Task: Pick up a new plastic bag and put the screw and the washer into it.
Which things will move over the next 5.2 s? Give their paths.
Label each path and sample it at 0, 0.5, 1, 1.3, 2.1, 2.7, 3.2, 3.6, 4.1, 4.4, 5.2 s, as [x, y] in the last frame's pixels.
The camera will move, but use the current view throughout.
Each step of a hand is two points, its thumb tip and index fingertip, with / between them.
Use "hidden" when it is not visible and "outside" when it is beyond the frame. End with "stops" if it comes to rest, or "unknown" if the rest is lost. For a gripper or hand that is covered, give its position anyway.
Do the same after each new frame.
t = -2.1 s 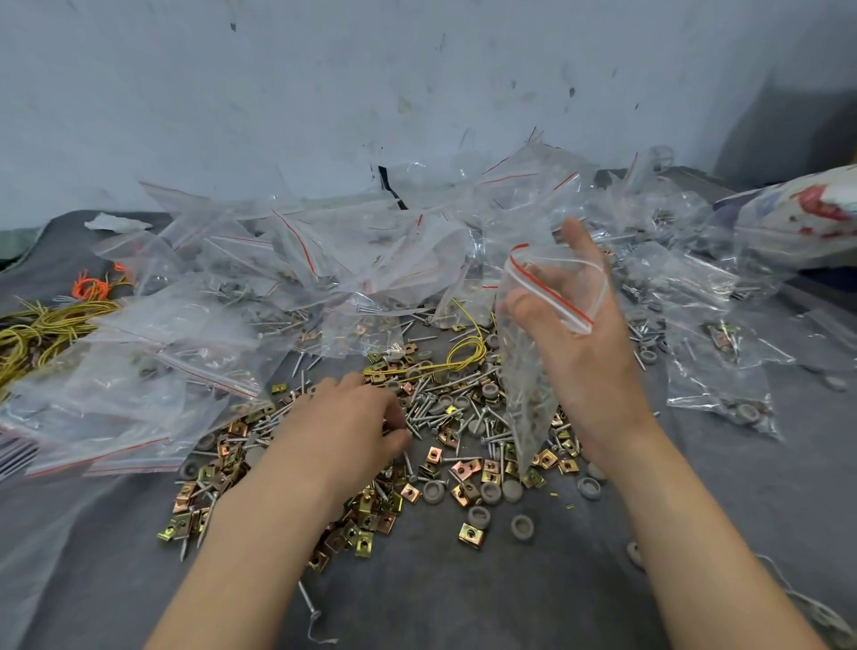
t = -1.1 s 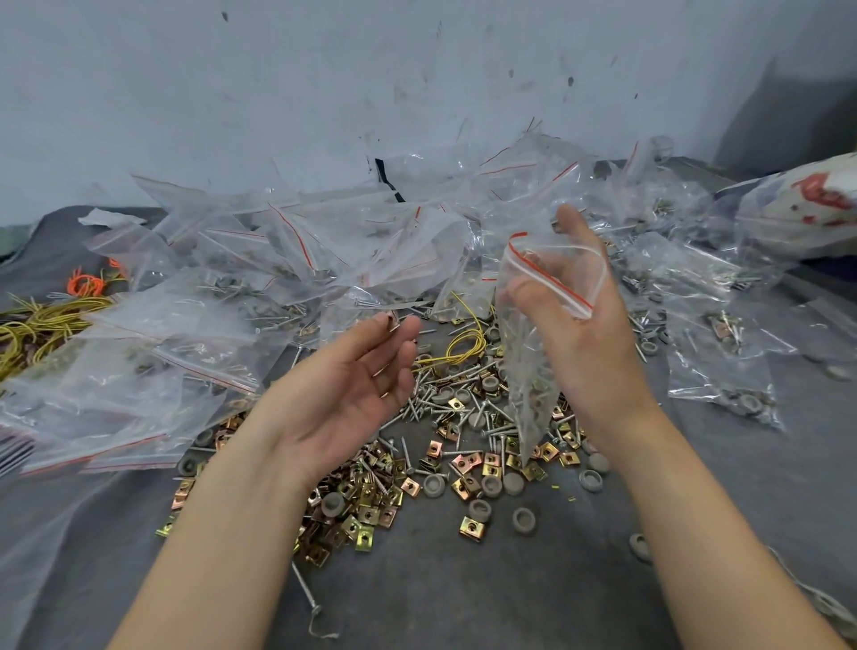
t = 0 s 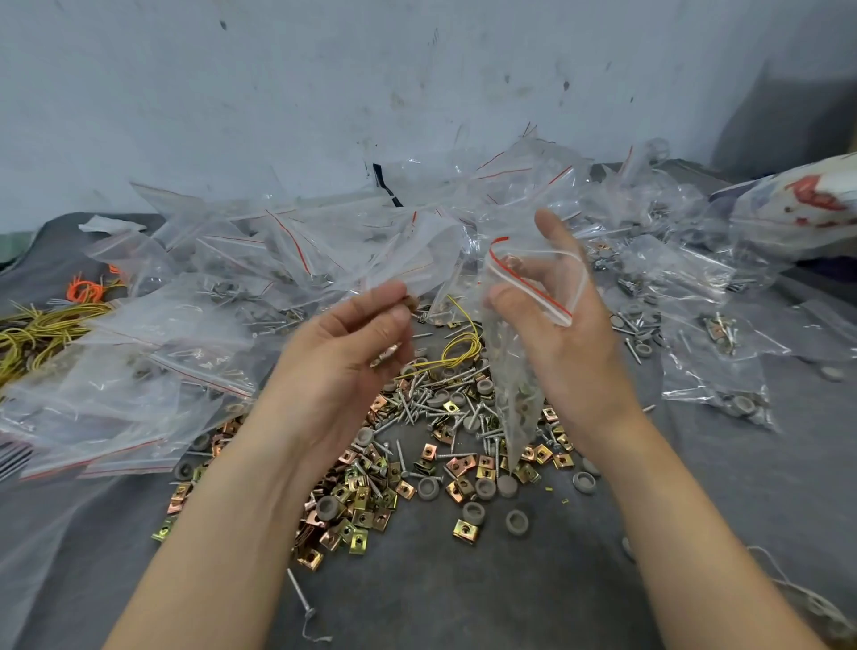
clear zip bag with red strip: [522, 340] [496, 368] [515, 381] [549, 371] [554, 361] [543, 359] [538, 360] [538, 361] [527, 368] [521, 373] [535, 368]
brass square clip nut: [408, 303] [471, 249] hidden hidden hidden hidden hidden hidden hidden hidden hidden
brass square clip nut: hidden hidden hidden hidden hidden [409, 336] [419, 327] [421, 329] [410, 312] [446, 253] hidden
left hand: [405, 321]/[407, 290] [462, 235]/[491, 200] [502, 228]/[524, 194] [451, 374]/[472, 363] [440, 430]/[435, 432] [409, 335]/[420, 325] [420, 349]/[429, 318] [423, 350]/[432, 317] [410, 309]/[434, 304] [435, 258]/[448, 257] [463, 403]/[470, 407]
right hand: [488, 291]/[522, 229] [453, 312]/[499, 225] [484, 323]/[520, 256] [525, 322]/[556, 262] [527, 308]/[556, 259] [515, 304]/[541, 255] [512, 305]/[534, 260] [504, 311]/[532, 258] [496, 317]/[519, 249] [484, 329]/[530, 223] [503, 319]/[529, 254]

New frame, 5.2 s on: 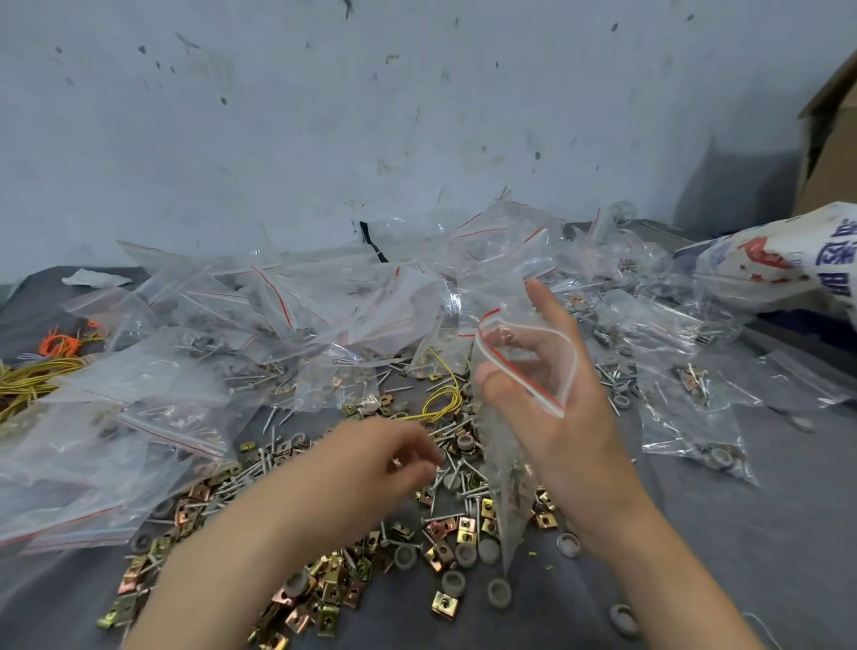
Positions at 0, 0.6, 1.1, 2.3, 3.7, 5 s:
left hand: [441, 462]/[448, 465] [440, 525]/[454, 513] [431, 550]/[453, 533] [420, 483]/[434, 473] [427, 508]/[448, 512] [453, 529]/[445, 528]
right hand: [477, 376]/[502, 311] [494, 371]/[519, 311] [493, 368]/[517, 309] [480, 362]/[503, 312] [485, 363]/[507, 313] [476, 363]/[500, 313]

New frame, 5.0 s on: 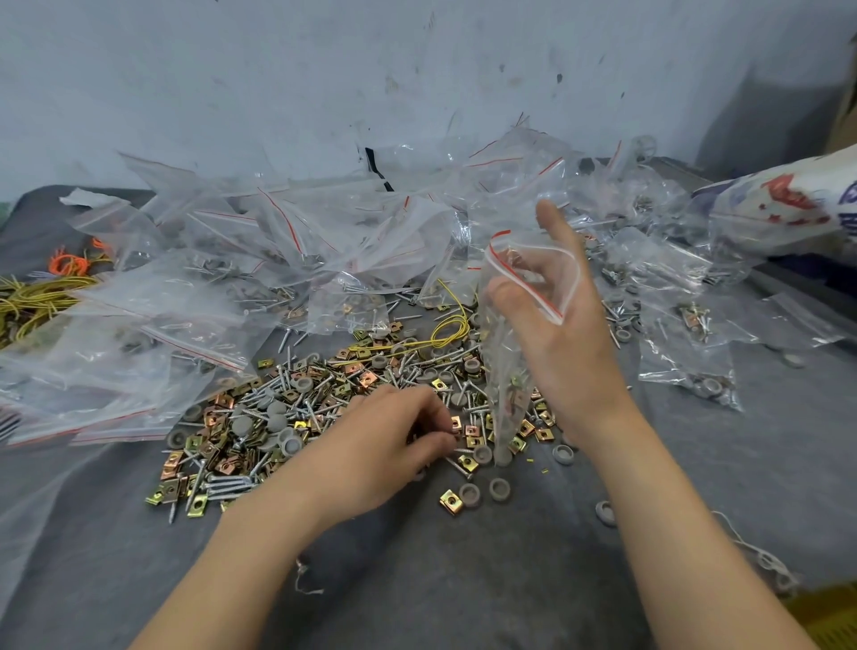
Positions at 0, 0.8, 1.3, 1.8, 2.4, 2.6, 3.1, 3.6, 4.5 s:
clear zip bag with red strip: [516, 338] [520, 336] [516, 337] [497, 350] [513, 347] [525, 340] stops
brass square clip nut: hidden [412, 333] [421, 338] [451, 222] hidden hidden hidden hidden hidden
left hand: [460, 436]/[454, 435] [414, 349]/[417, 327] [421, 357]/[427, 331] [436, 220]/[456, 208] [427, 270]/[438, 256] [425, 368]/[436, 360] [428, 407]/[451, 397] [453, 410]/[481, 403] [447, 405]/[441, 386]
right hand: [490, 286]/[515, 239] [495, 284]/[520, 239] [494, 283]/[519, 236] [456, 297]/[512, 207] [482, 296]/[512, 241] [499, 287]/[529, 236] [508, 279]/[540, 230] [509, 277]/[536, 232] [503, 281]/[529, 233]

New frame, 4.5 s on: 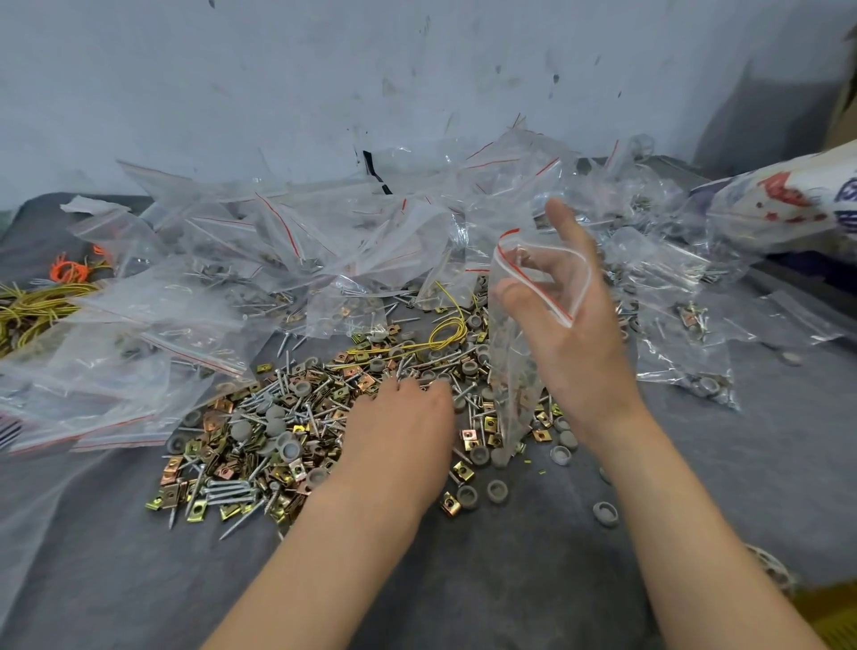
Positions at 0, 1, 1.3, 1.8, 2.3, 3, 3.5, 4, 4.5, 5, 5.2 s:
clear zip bag with red strip: [524, 338] [527, 337] [520, 336] [521, 337] [518, 339] [486, 356] [490, 355] [474, 362] [449, 295] [446, 309] [447, 331]
brass square clip nut: hidden hidden [400, 361] [408, 334] [403, 345] hidden hidden hidden hidden hidden hidden
left hand: [445, 407]/[439, 388] [399, 386]/[420, 377] [401, 380]/[414, 352] [404, 349]/[432, 336] [397, 340]/[412, 332] [448, 205]/[468, 175] [439, 235]/[464, 226] [415, 276]/[430, 259] [382, 244]/[383, 247] [368, 264]/[372, 271] [373, 280]/[386, 291]
right hand: [498, 283]/[523, 235] [501, 279]/[529, 231] [495, 279]/[522, 232] [498, 279]/[523, 233] [494, 281]/[521, 234] [447, 299]/[485, 215] [460, 299]/[488, 229] [456, 299]/[429, 277] [509, 228]/[493, 239] [502, 236]/[486, 250] [505, 254]/[482, 270]

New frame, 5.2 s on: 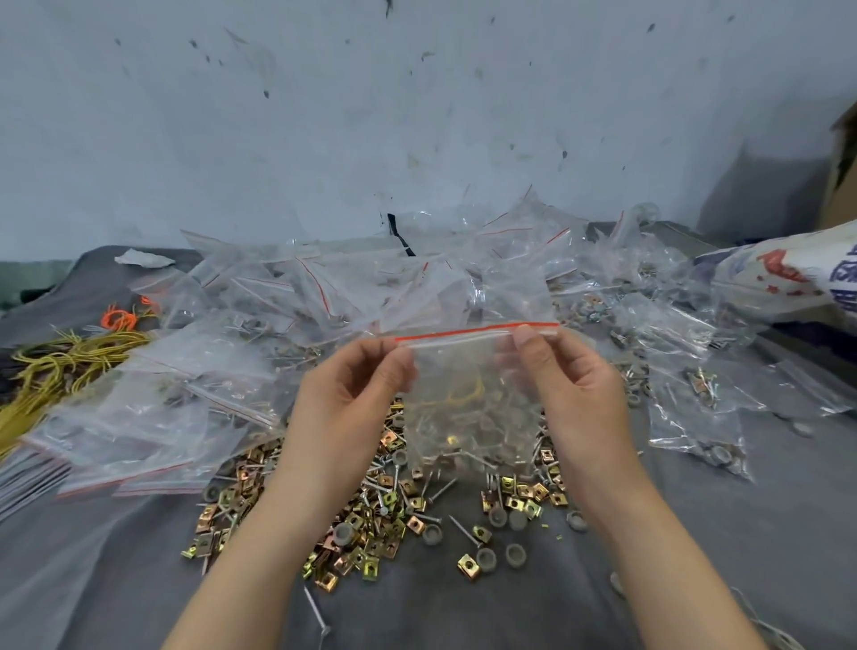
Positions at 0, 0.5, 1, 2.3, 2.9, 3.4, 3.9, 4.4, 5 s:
clear zip bag with red strip: [471, 399] [439, 411] [439, 417] [445, 426] stops
left hand: [408, 354]/[417, 362] [395, 352]/[406, 354] [402, 357]/[412, 359] [428, 375]/[438, 373] [434, 380]/[438, 382] [447, 378]/[447, 378] [441, 376]/[443, 374] [444, 373]/[444, 373] [459, 370]/[456, 370]
right hand: [523, 332]/[502, 344] [417, 345]/[418, 311] [410, 349]/[411, 345] [434, 375]/[419, 355] [439, 380]/[433, 366] [445, 379]/[425, 322] [448, 373]/[438, 301] [460, 375]/[453, 296] [458, 373]/[459, 289]

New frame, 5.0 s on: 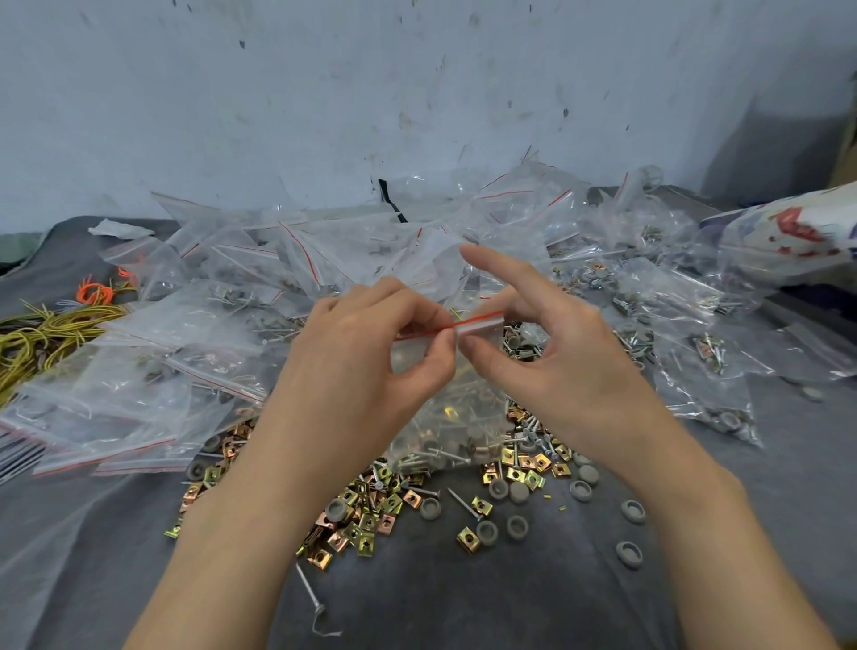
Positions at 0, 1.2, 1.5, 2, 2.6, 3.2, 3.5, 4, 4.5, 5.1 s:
clear zip bag with red strip: [449, 399] [454, 408] [453, 407] [453, 403] [457, 399] [459, 397] [458, 390] [480, 349] [475, 355] [536, 351]
left hand: [459, 334]/[455, 334] [479, 334]/[475, 333] [473, 332]/[472, 329] [462, 326]/[463, 325] [462, 324]/[464, 319] [472, 320]/[469, 321] [471, 312]/[460, 318] [457, 300]/[453, 297] [473, 283]/[460, 291] [503, 291]/[480, 313]
right hand: [457, 337]/[457, 244] [456, 358]/[454, 359] [453, 359]/[448, 357] [447, 351]/[442, 347] [460, 325]/[455, 330] [465, 310]/[467, 324] [470, 302]/[461, 307] [538, 247]/[538, 256] [522, 261]/[505, 264] [589, 235]/[570, 244]

